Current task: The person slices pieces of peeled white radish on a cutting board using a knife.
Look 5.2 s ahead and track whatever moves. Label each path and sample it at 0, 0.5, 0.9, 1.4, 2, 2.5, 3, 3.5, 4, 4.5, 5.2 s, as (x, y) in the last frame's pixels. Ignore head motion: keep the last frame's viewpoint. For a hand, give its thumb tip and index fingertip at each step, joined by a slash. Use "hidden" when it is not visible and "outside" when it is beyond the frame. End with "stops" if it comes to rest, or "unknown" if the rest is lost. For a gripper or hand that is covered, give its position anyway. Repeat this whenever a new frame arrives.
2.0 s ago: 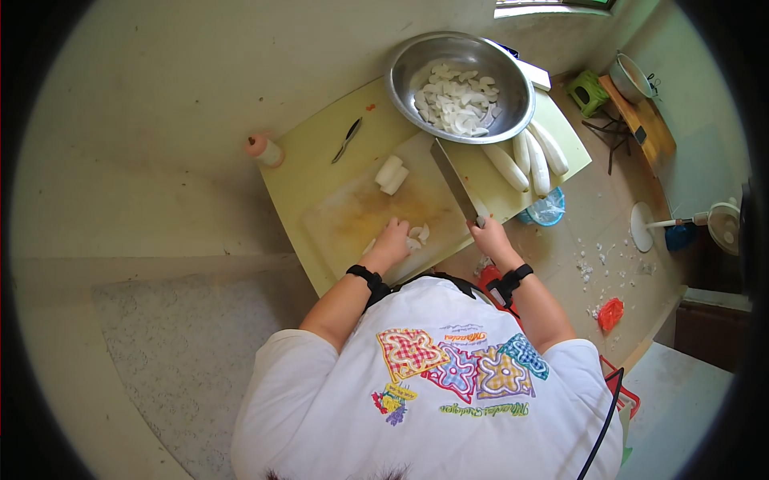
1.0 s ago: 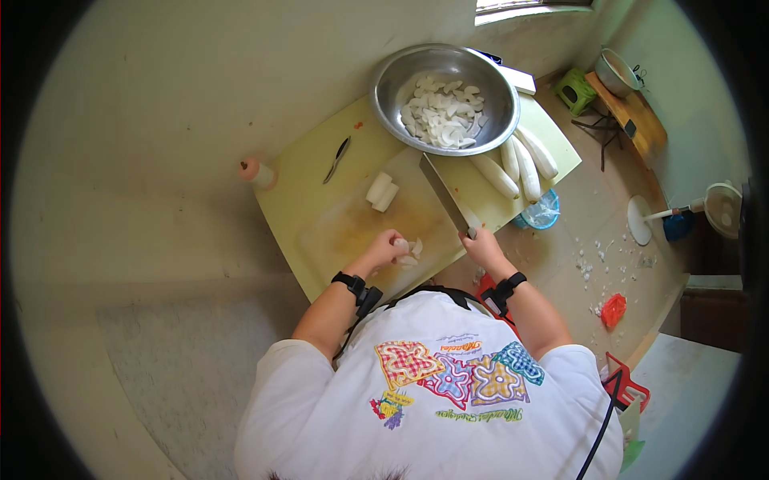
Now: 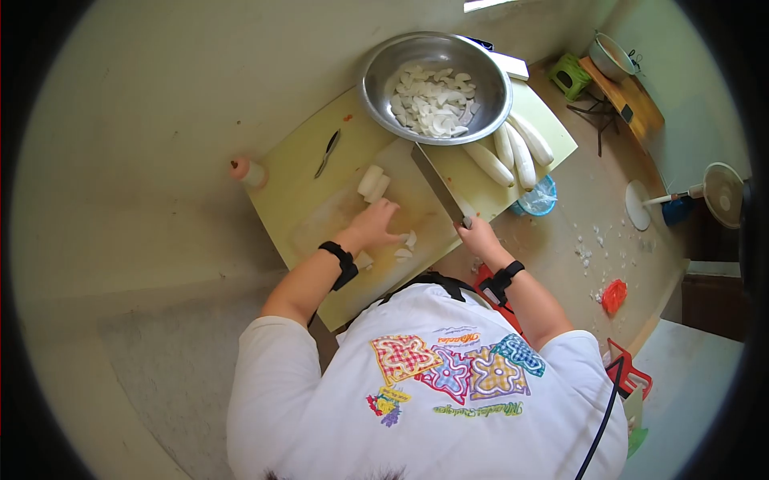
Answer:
handful of white radish slices: (407, 244) (412, 248) (413, 251) (407, 247) (390, 103) hidden hidden hidden hidden hidden hidden
left hand: (397, 235)/(398, 209) (406, 260)/(412, 241) (404, 259)/(408, 250) (403, 248)/(402, 243) (406, 111)/(385, 95) (394, 266)/(388, 252) (401, 267)/(395, 255) (407, 265)/(406, 259) (413, 172)/(405, 162) (411, 262)/(411, 252) (427, 161)/(423, 153)

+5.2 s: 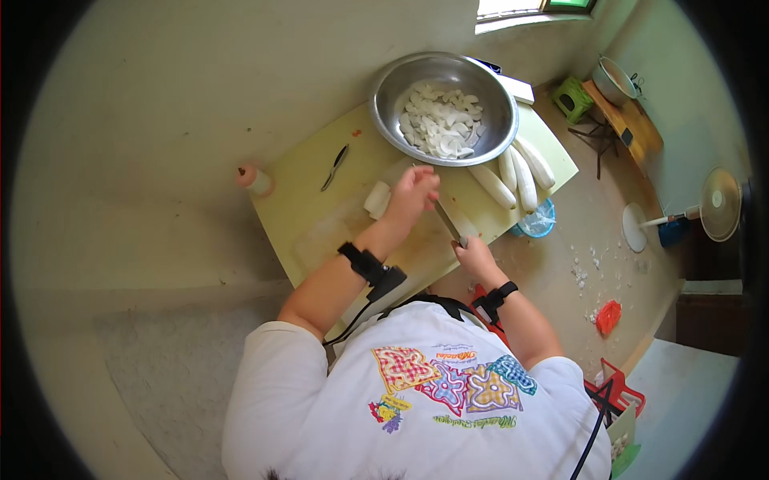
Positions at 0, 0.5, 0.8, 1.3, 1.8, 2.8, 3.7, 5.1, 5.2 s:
steel cleaver: (446, 217) (435, 204) (432, 205) (431, 203) (433, 204) (431, 206) (432, 204) (387, 252) (386, 252)
small white radish wedge: (366, 273) (367, 273) (368, 272) (367, 275) (367, 270) hidden (382, 269) (382, 252) (382, 253)
left hand: (437, 181)/(433, 174) (375, 273)/(374, 257) (368, 283)/(364, 262) (364, 295)/(360, 289) (377, 287)/(372, 284) (378, 242)/(372, 225) (377, 279)/(370, 272) (375, 252)/(370, 247) (375, 253)/(371, 249)
right hand: (453, 244)/(462, 248) (453, 241)/(461, 247) (450, 242)/(459, 247) (449, 241)/(459, 246) (449, 241)/(460, 245) (449, 242)/(460, 247) (449, 242)/(459, 247) (415, 280)/(424, 280) (415, 281)/(424, 280)

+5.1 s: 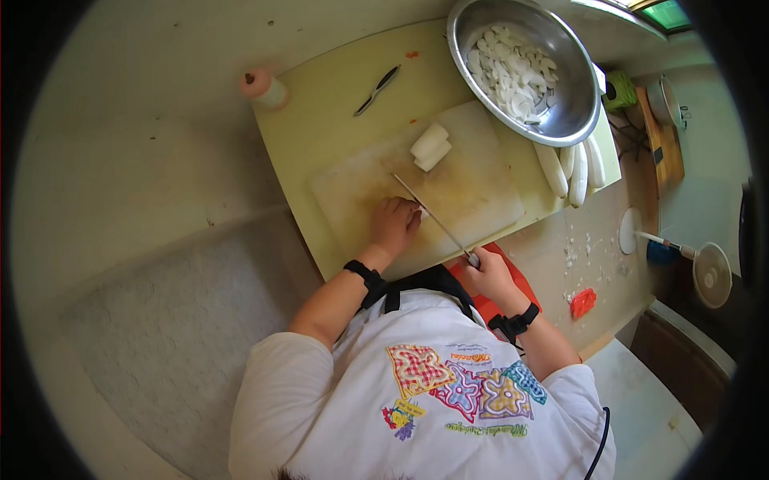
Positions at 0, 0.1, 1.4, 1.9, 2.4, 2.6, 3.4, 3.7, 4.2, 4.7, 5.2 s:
steel cleaver: (433, 217) (432, 217) (418, 207) (412, 199) (409, 195) (411, 188) (427, 210) (424, 213) (421, 212) (417, 206) (412, 200)
right hand: (461, 261)/(468, 259) (462, 262)/(469, 260) (454, 247)/(467, 253) (445, 236)/(457, 245) (440, 236)/(452, 243) (444, 236)/(455, 241) (456, 258)/(470, 263) (454, 259)/(468, 264) (453, 257)/(464, 261) (452, 250)/(461, 255) (446, 243)/(455, 249)

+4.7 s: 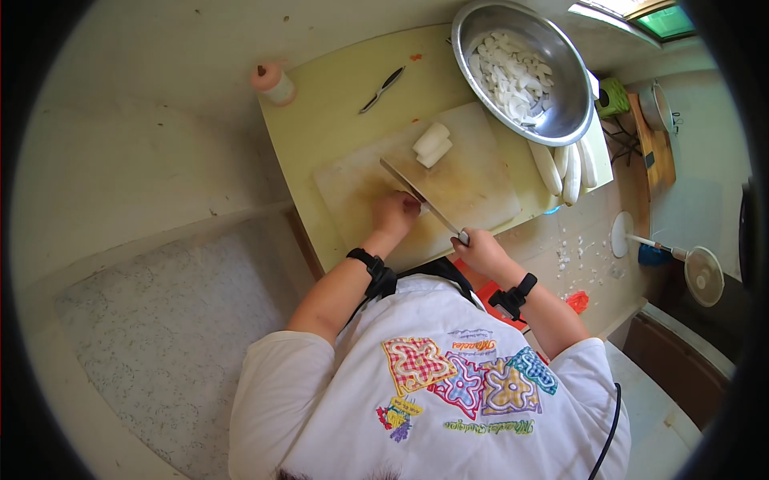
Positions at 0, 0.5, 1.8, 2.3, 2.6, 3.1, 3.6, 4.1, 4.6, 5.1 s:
steel cleaver: (421, 199) (415, 193) (416, 192) (414, 197) (414, 194) (434, 215) (429, 209) (408, 187) (403, 181) (429, 188)
left hand: (415, 206)/(414, 203) (416, 205)/(414, 203) (417, 207)/(412, 205) (417, 208)/(413, 205) (417, 207)/(413, 204) (416, 209)/(414, 205) (415, 208)/(414, 204) (415, 206)/(413, 203) (415, 206)/(412, 201) (390, 200)/(384, 192)
right hand: (454, 241)/(462, 246) (448, 234)/(457, 240) (448, 232)/(460, 245) (446, 235)/(456, 247) (446, 232)/(455, 247) (471, 250)/(475, 265) (466, 246)/(472, 261) (442, 222)/(453, 237) (434, 217)/(445, 230) (443, 212)/(452, 222)

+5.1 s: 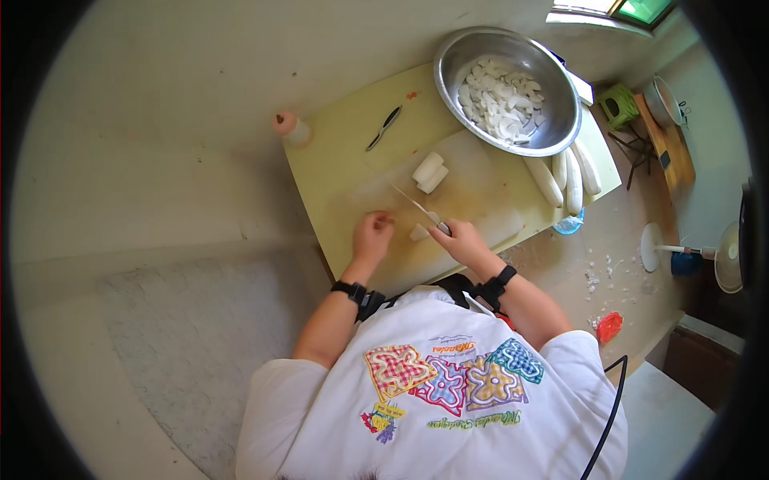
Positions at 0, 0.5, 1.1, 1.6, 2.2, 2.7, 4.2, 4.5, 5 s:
steel cleaver: (419, 208) (426, 240) (435, 264) (456, 272) (482, 271) hidden (493, 241) (499, 228) (493, 225)
half-moon white radish slices: (434, 217) (438, 218) (437, 229) (461, 199) hidden hidden hidden hidden hidden
left hand: (390, 222)/(386, 216) (416, 228)/(410, 195) (445, 248)/(442, 234) (470, 210)/(469, 210) (461, 153)/(460, 152) unknown
right hand: (432, 227)/(445, 238) (474, 263)/(485, 251) (479, 288)/(489, 273) (498, 302)/(512, 290) (512, 304)/(526, 301) unknown

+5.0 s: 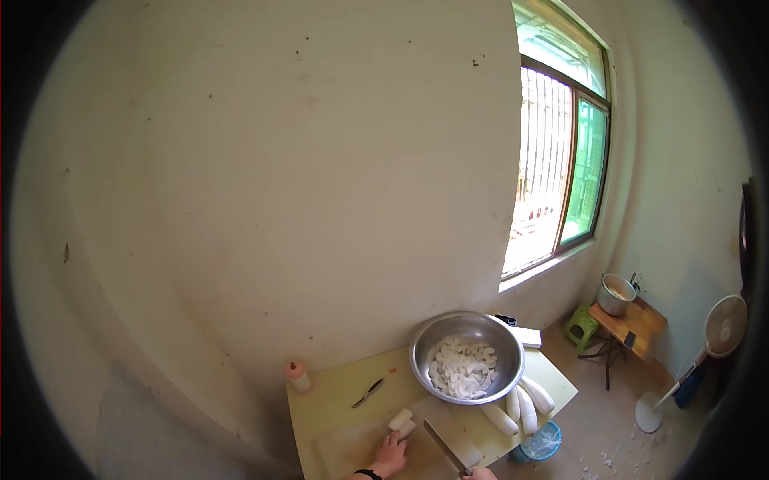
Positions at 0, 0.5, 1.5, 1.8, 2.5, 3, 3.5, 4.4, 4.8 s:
steel cleaver: (447, 449) (447, 447) (447, 445) (450, 444) (439, 448) (438, 444) (404, 469) (398, 465) (397, 463)
left hand: (406, 454)/(406, 442) (401, 468)/(402, 461) (455, 374)/(443, 364) (391, 433)/(374, 418) outside/(369, 475) (388, 474)/(383, 466) (394, 468)/(392, 466) stops
right hand: (459, 479)/(461, 479) (456, 476)/(460, 476) (462, 473)/(467, 476) (462, 471)/(466, 476) (453, 473)/(460, 476) (454, 468)/outside outside stops

